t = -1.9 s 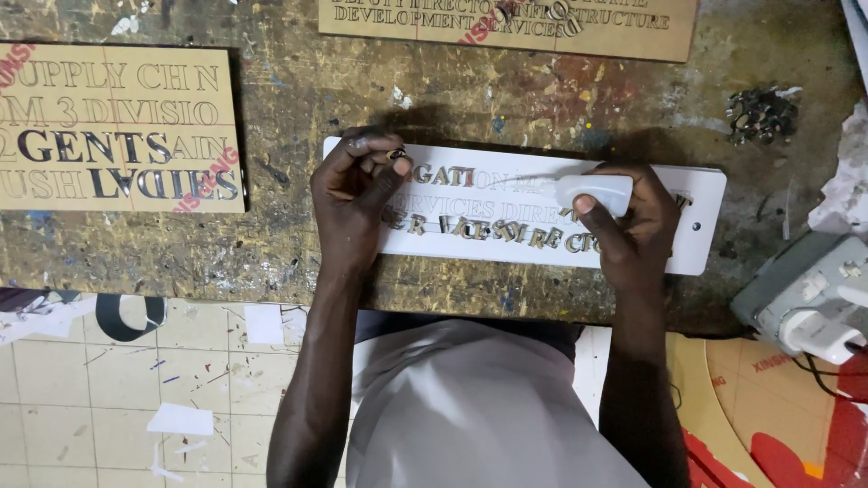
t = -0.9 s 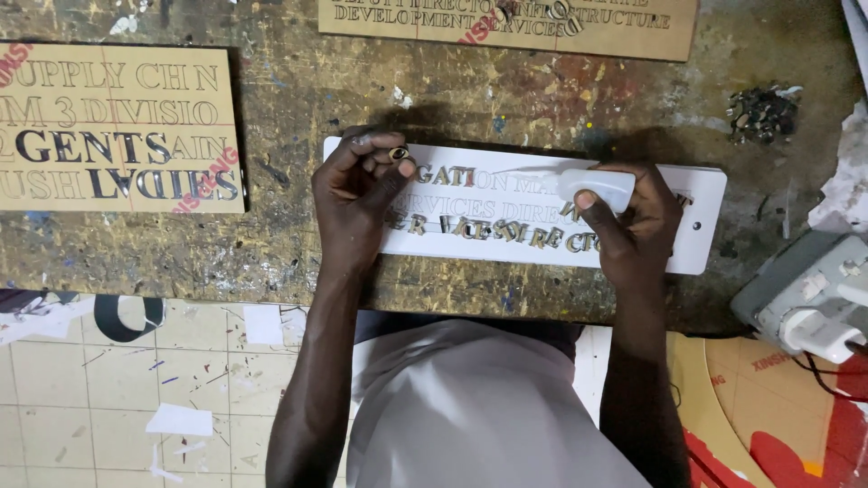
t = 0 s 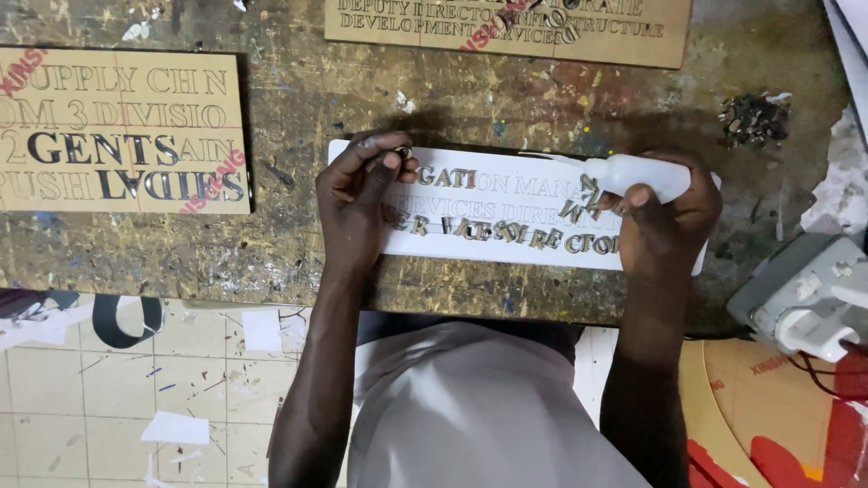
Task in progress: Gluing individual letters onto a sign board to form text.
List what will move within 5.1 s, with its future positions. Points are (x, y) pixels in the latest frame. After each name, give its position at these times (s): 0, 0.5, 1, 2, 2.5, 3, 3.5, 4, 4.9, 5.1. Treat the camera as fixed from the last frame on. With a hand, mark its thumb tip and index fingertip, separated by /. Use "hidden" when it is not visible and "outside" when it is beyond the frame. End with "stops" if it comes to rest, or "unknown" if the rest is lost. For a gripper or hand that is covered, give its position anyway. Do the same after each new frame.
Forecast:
white glue bottle with thin nozzle: (643, 178) (632, 119) (619, 99) stops
small gold letter O: (403, 153) (402, 152) (427, 165) (465, 209) (486, 179) stops
left hand: (397, 158)/(402, 139) (397, 160)/(395, 139) (429, 180)/(418, 163) (459, 218)/(457, 198) (437, 190)/(447, 182) (452, 198)/(464, 183) (466, 175)/(471, 161) stops
right hand: (634, 191)/(644, 164) (610, 131)/(622, 107) (613, 154)/(629, 148) (473, 214)/(467, 188) (493, 186)/(491, 168) stops

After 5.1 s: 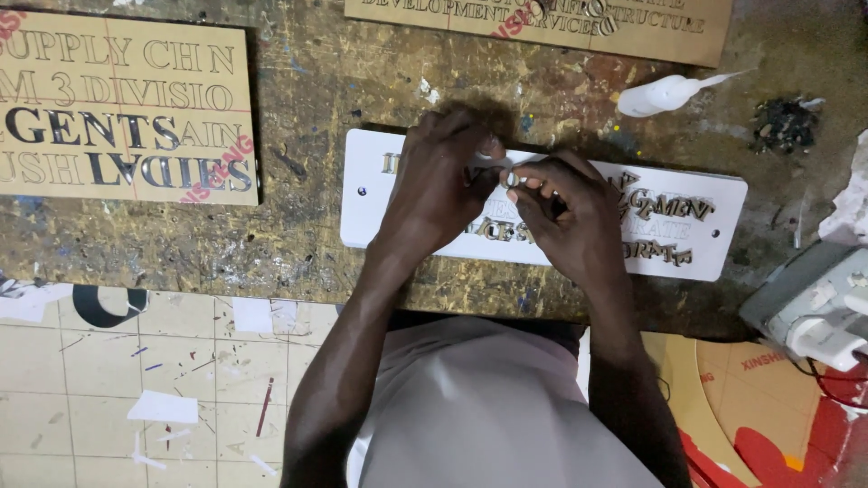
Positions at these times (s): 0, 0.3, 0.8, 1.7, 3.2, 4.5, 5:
white glue bottle with thin nozzle: (656, 95) (656, 95) (656, 95) (656, 95) (664, 97) (721, 156) (708, 160)
left hand: (496, 174)/(497, 157) (495, 176)/(497, 157) (497, 175)/(499, 157) (498, 172)/(505, 163) (623, 196)/(634, 169) (624, 194)/(627, 175) (602, 190)/(607, 171)
right hand: (517, 186)/(517, 169) (516, 185)/(516, 170) (532, 178)/(522, 162) (520, 177)/(517, 164) (642, 109)/(664, 87) (712, 175)/(741, 129) (699, 182)/(725, 137)

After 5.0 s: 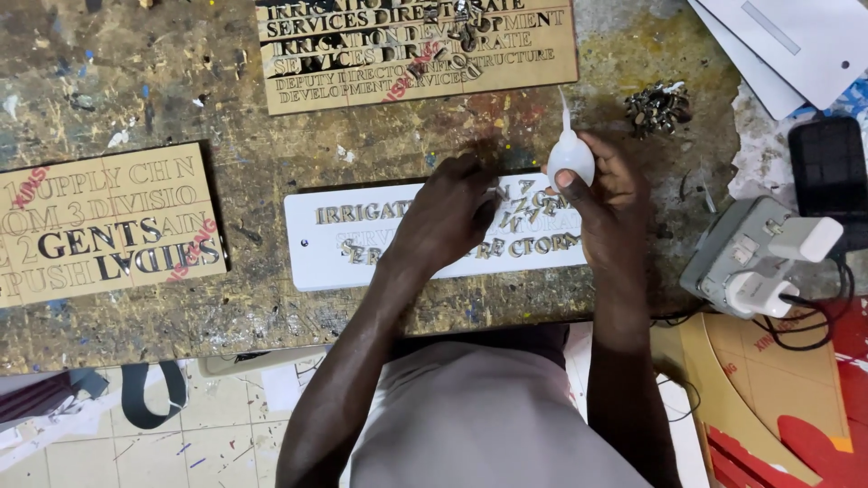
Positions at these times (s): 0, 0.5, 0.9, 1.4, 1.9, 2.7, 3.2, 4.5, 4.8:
white glue bottle with thin nozzle: (570, 157) (572, 163) (555, 180) (530, 197) (523, 198) (519, 197) (521, 198) stops
small gold letter N: (500, 192) (491, 195) (371, 202) (410, 210) (406, 216) (404, 213) stops
left hand: (492, 201)/(495, 186) (491, 210)/(491, 182) (375, 216)/(366, 200) (404, 230)/(399, 211) (399, 229)/(397, 208) (402, 224)/(398, 206) stops
right hand: (565, 176)/(581, 136) (567, 179)/(588, 146) (544, 190)/(556, 170) (526, 204)/(531, 191) (518, 209)/(528, 194) (507, 204)/(520, 190) (511, 205)/(523, 191) (521, 201)/(532, 190) (521, 198)/(530, 190)

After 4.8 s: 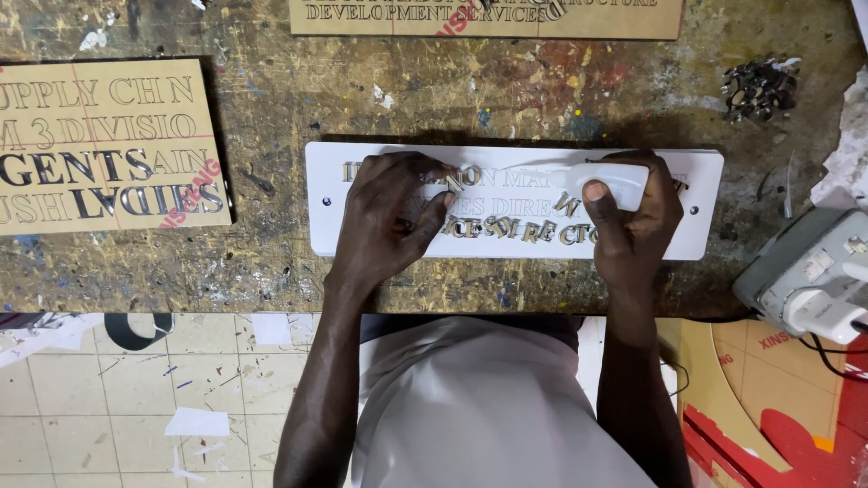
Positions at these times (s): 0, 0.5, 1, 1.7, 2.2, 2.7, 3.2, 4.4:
white glue bottle with thin nozzle: (606, 184) (611, 186) (594, 186) (594, 190) (606, 189) (650, 165) (623, 73) (623, 78)
small gold letter N: (453, 182) (453, 180) (452, 181) (453, 181) (452, 182) (448, 183) (452, 185) (499, 180)
left hand: (446, 195)/(447, 175) (447, 194)/(448, 175) (445, 194)/(448, 173) (446, 194)/(447, 173) (444, 194)/(447, 174) (444, 199)/(442, 176) (449, 203)/(445, 179) (462, 195)/(472, 180)
right hand: (596, 186)/(605, 174) (599, 192)/(610, 177) (579, 192)/(591, 173) (578, 194)/(591, 178) (590, 199)/(602, 174) (640, 183)/(664, 151) (602, 86)/(628, 58) (513, 189)/(509, 172)

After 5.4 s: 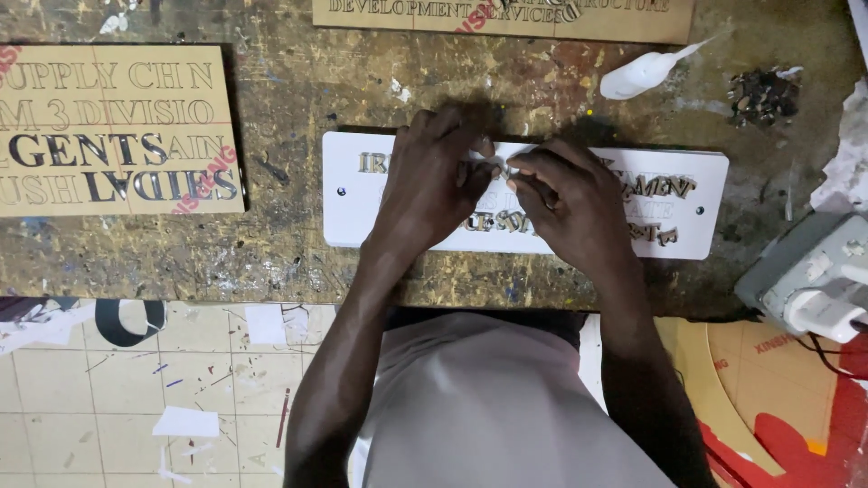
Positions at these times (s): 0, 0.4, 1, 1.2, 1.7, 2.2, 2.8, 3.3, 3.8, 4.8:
left hand: (489, 172)/(490, 157) (490, 174)/(492, 158) (492, 174)/(490, 170) (491, 177)/(494, 171) (485, 160)/(497, 157) (505, 174)/(512, 166) (501, 167)/(502, 163) (497, 183)/(500, 174) (490, 174)/(497, 160) (493, 188)/(491, 184)
right hand: (515, 173)/(509, 160) (514, 172)/(508, 157) (517, 171)/(509, 156) (520, 170)/(510, 157) (521, 171)/(513, 157) (533, 180)/(521, 161) (549, 184)/(550, 160) (522, 171)/(512, 150) (522, 174)/(502, 153) (520, 184)/(523, 158)

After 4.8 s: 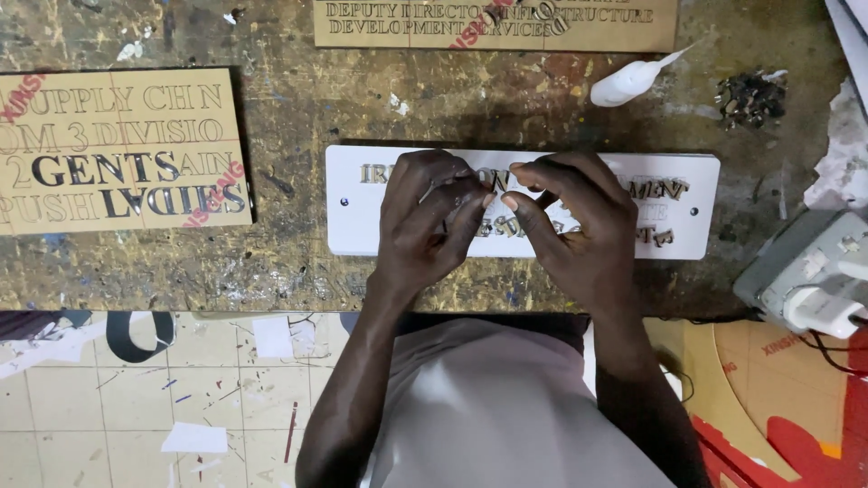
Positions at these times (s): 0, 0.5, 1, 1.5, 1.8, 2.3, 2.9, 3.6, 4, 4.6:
small gold letter N: (500, 180) (519, 176) (502, 176) stops
left hand: (486, 195)/(485, 191) (482, 189)/(486, 182) (486, 166)/(493, 157) (487, 167)/(480, 158) (485, 171)/(480, 152) (485, 169)/(484, 130) (487, 169)/(482, 145) (487, 167)/(484, 145) (487, 169)/(484, 147) (485, 170)/(481, 155)
right hand: (511, 191)/(513, 165) (526, 185)/(533, 170) (513, 183)/(513, 171) (505, 184)/(508, 172) (511, 186)/(512, 176) stops

